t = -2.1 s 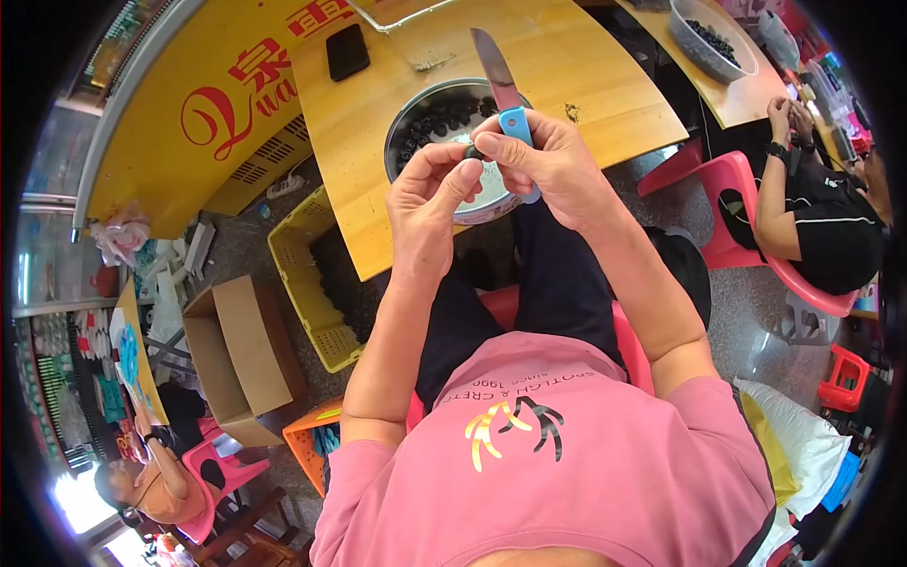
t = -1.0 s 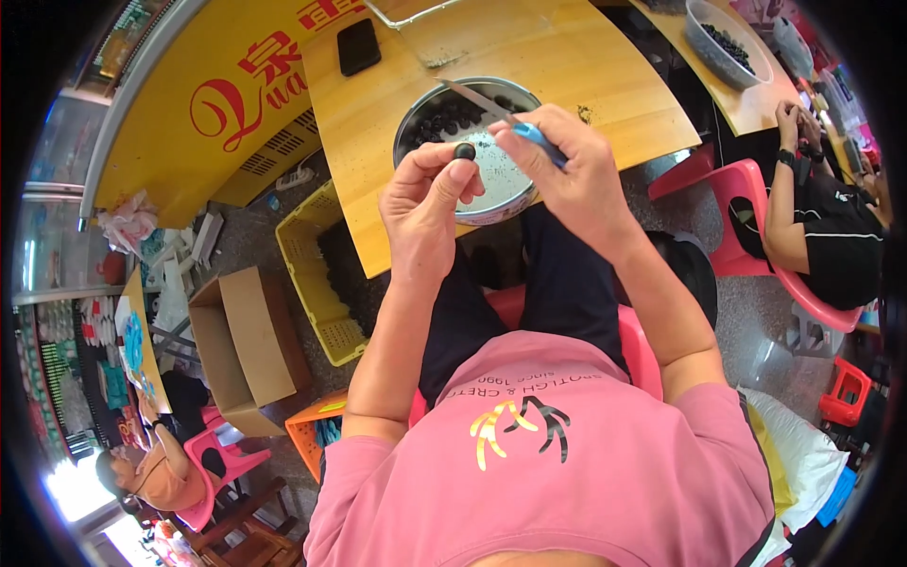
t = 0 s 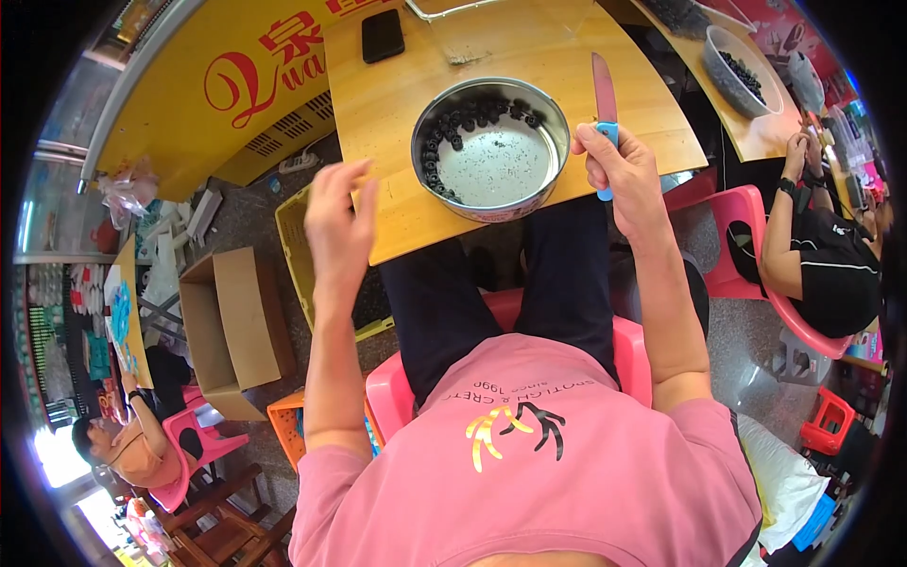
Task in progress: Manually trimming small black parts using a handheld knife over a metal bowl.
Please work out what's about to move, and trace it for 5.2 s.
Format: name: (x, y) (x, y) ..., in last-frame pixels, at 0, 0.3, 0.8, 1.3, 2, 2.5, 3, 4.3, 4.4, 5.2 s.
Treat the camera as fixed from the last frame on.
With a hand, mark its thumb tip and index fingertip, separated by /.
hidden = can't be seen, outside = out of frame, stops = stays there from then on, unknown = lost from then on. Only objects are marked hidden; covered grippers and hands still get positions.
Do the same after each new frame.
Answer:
knife with blue handle: (607, 123) (615, 129) (606, 128) (570, 125) (547, 126) (515, 158) (519, 154) (583, 119) (589, 118) (565, 126)
small black part: hidden hidden hidden (530, 136) (510, 156) (493, 150) (496, 146) (344, 198) (340, 208) hidden
left hand: (374, 185)/(366, 165) (518, 141)/(528, 123) (522, 130)/(520, 126) (528, 143)/(523, 124) (508, 166)/(509, 155) (488, 160)/(489, 148) (493, 155)/(494, 144) (368, 206)/(356, 193) (352, 216)/(341, 203) (515, 126)/(519, 120)
right hand: (585, 130)/(580, 140) (594, 137)/(590, 146) (584, 140)/(578, 150) (551, 138)/(546, 136) (525, 147)/(522, 152) (528, 167)/(523, 148) (532, 161)/(526, 142) (548, 131)/(542, 141) (560, 128)/(553, 138) (547, 137)/(543, 140)

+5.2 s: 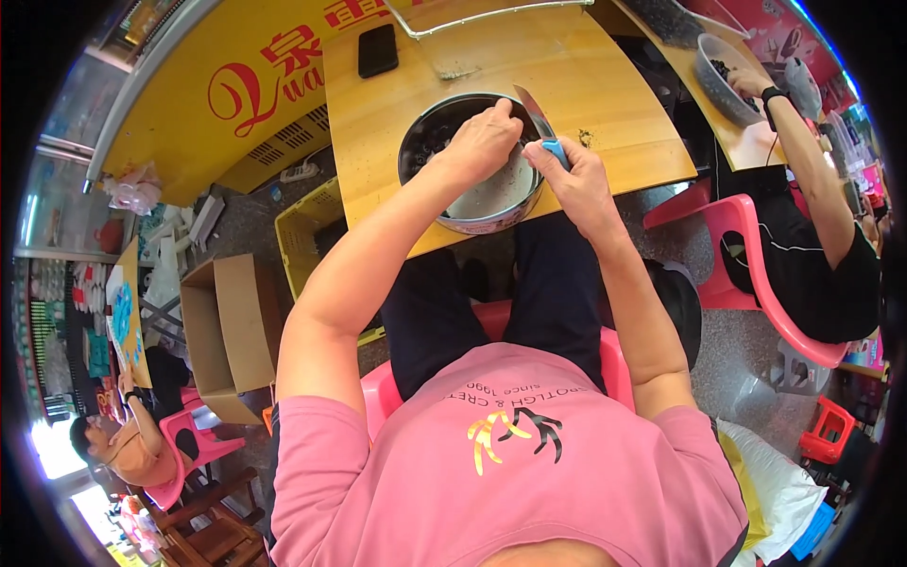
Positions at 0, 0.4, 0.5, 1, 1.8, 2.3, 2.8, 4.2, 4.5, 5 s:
knife with blue handle: (548, 139) (560, 136) (555, 131) (527, 129) (502, 136) (491, 167) (504, 146) (547, 141) (552, 140) (527, 133)
small black part: (505, 135) (510, 139) (508, 144) (477, 161) (461, 161) (471, 159) (476, 177) hidden hidden hidden
left hand: (503, 139)/(508, 133) (509, 148)/(509, 134) (510, 156)/(507, 140) (489, 169)/(482, 154) (467, 170)/(470, 157) (470, 170)/(470, 155) (473, 184)/(472, 168) (448, 160)/(446, 153) (470, 162)/(471, 156) (489, 174)/(482, 144)
right hand: (531, 150)/(528, 153) (537, 146)/(534, 149) (532, 142)/(528, 147) (500, 148)/(498, 152) (497, 154)/(499, 150) (498, 175)/(500, 158) (513, 162)/(513, 144) (530, 155)/(529, 163) (531, 154)/(528, 160) (505, 149)/(494, 149)

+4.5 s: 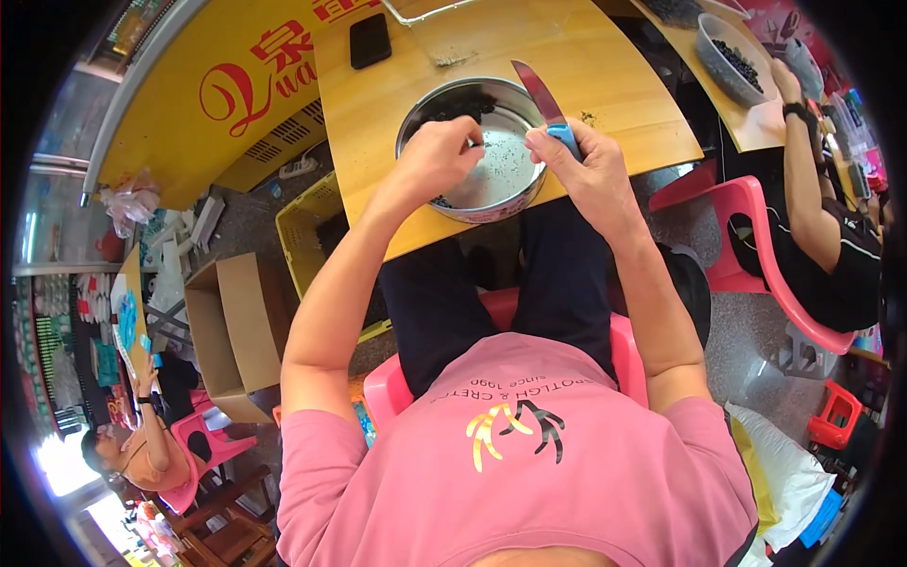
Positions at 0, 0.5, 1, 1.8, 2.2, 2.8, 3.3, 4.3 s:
knife with blue handle: (557, 123) (531, 117) (524, 129) (506, 147) (500, 147) (498, 147) (512, 130) (553, 131)
small black part: (475, 143) (488, 147) (491, 156) (465, 148) (468, 146) (467, 148) (468, 162) hidden
left hand: (472, 148)/(472, 143) (493, 161)/(484, 130) (496, 166)/(490, 153) (463, 153)/(462, 143) (464, 156)/(464, 143) (465, 161)/(461, 149) (469, 176)/(456, 161) (472, 140)/(480, 123)
right hand: (536, 139)/(532, 145) (509, 134)/(496, 135) (507, 143)/(489, 138) (506, 154)/(501, 136) (506, 153)/(497, 134) (504, 155)/(493, 132) (482, 153)/(479, 147) (539, 146)/(538, 149)

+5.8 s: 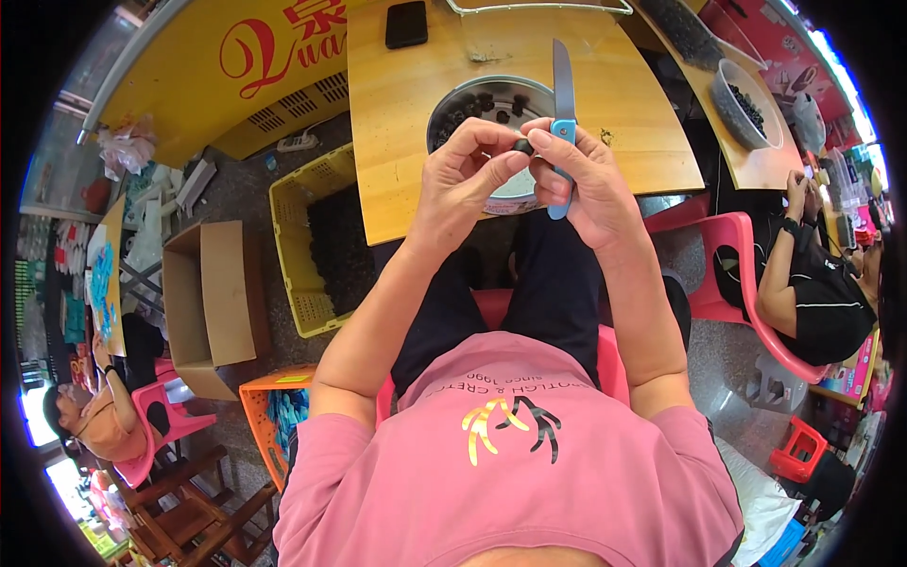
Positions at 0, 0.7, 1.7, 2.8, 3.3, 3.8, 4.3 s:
knife with blue handle: (564, 122) (538, 151) (585, 134) (593, 133) (572, 119) stops
small black part: (522, 146) (516, 141) (340, 190) hidden hidden hidden hidden
left hand: (524, 158)/(518, 140) (512, 155)/(510, 137) (347, 198)/(336, 186) (486, 154)/(480, 143) (527, 153)/(535, 124) (522, 149)/(518, 131) (521, 154)/(522, 136)
right hand: (543, 135)/(529, 130) (546, 158)/(544, 134) (560, 145)/(549, 151) (573, 141)/(566, 144) (549, 130)/(539, 141) (544, 130)/(535, 134) (540, 129)/(535, 132)

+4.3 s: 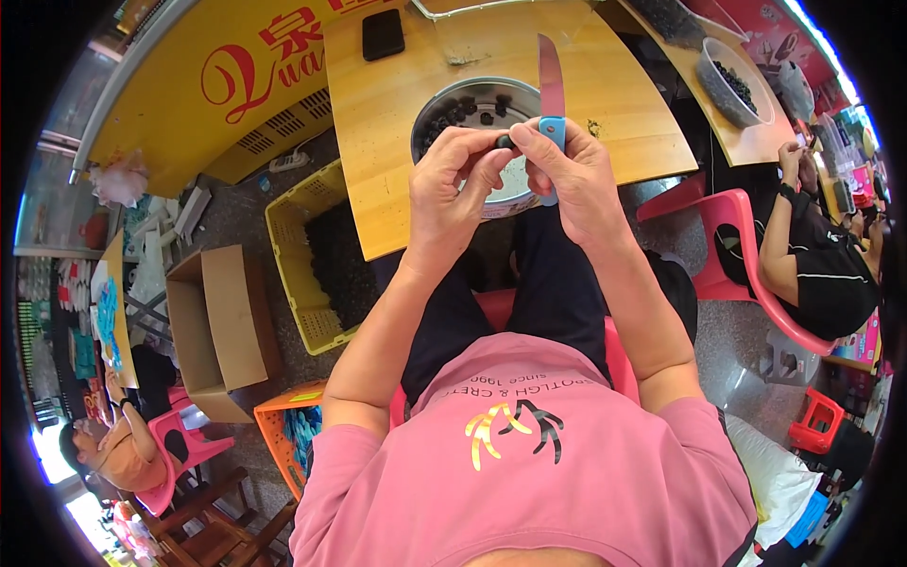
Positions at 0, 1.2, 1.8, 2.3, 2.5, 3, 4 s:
knife with blue handle: (553, 118) (512, 150) (536, 123) (520, 145) (530, 137) (573, 133) (559, 122)
small black part: (505, 142) (493, 140) (503, 159) (485, 180) (389, 193) hidden hidden
left hand: (507, 157)/(507, 138) (491, 154)/(490, 139) (499, 169)/(502, 154) (471, 193)/(475, 172) (392, 206)/(384, 189) (455, 143)/(456, 134) (523, 158)/(519, 139)
right hand: (524, 130)/(519, 133) (519, 159)/(518, 138) (527, 139)/(531, 133) (496, 159)/(488, 176) (507, 156)/(500, 167) (554, 142)/(545, 150) (536, 135)/(521, 130)

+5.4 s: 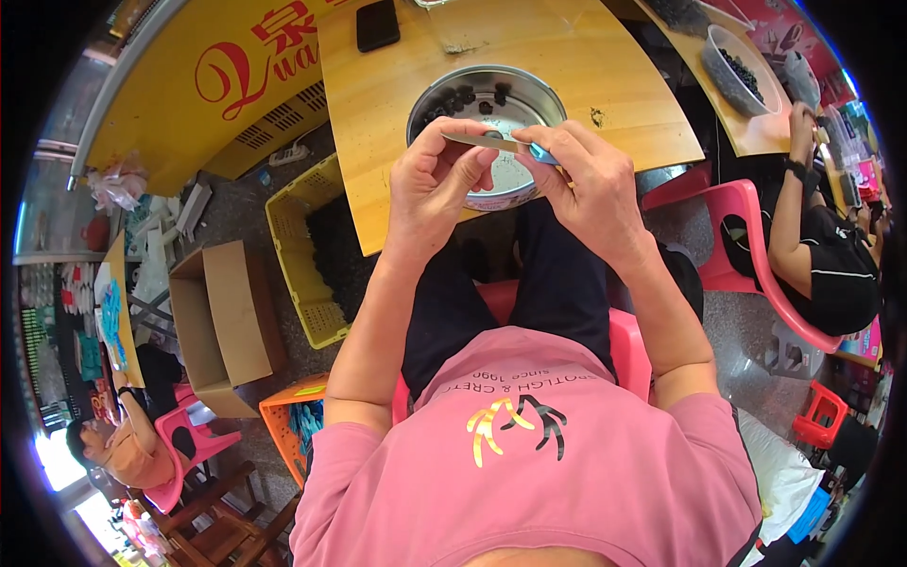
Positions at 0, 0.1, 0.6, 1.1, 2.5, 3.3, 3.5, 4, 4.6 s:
knife with blue handle: (523, 147) (523, 146) (519, 143) (535, 119) (512, 157) (530, 136) (524, 144) (501, 164) (514, 142)
small black part: (492, 136) (493, 136) (494, 134) (489, 137) (480, 147) (490, 167) (481, 169) (474, 156) (469, 162)
left hand: (490, 151)/(488, 133) (490, 150)/(489, 132) (494, 148)/(493, 132) (487, 153)/(486, 137) (478, 163)/(479, 146) (487, 183)/(486, 159) (480, 181)/(478, 163) (473, 171)/(474, 156) (463, 173)/(467, 158)
right hand: (530, 155)/(527, 133) (531, 152)/(527, 130) (527, 150)/(522, 125) (523, 136)/(520, 126) (525, 161)/(517, 138) (505, 153)/(495, 161) (497, 159)/(494, 163) (516, 170)/(503, 148) (499, 160)/(493, 159)

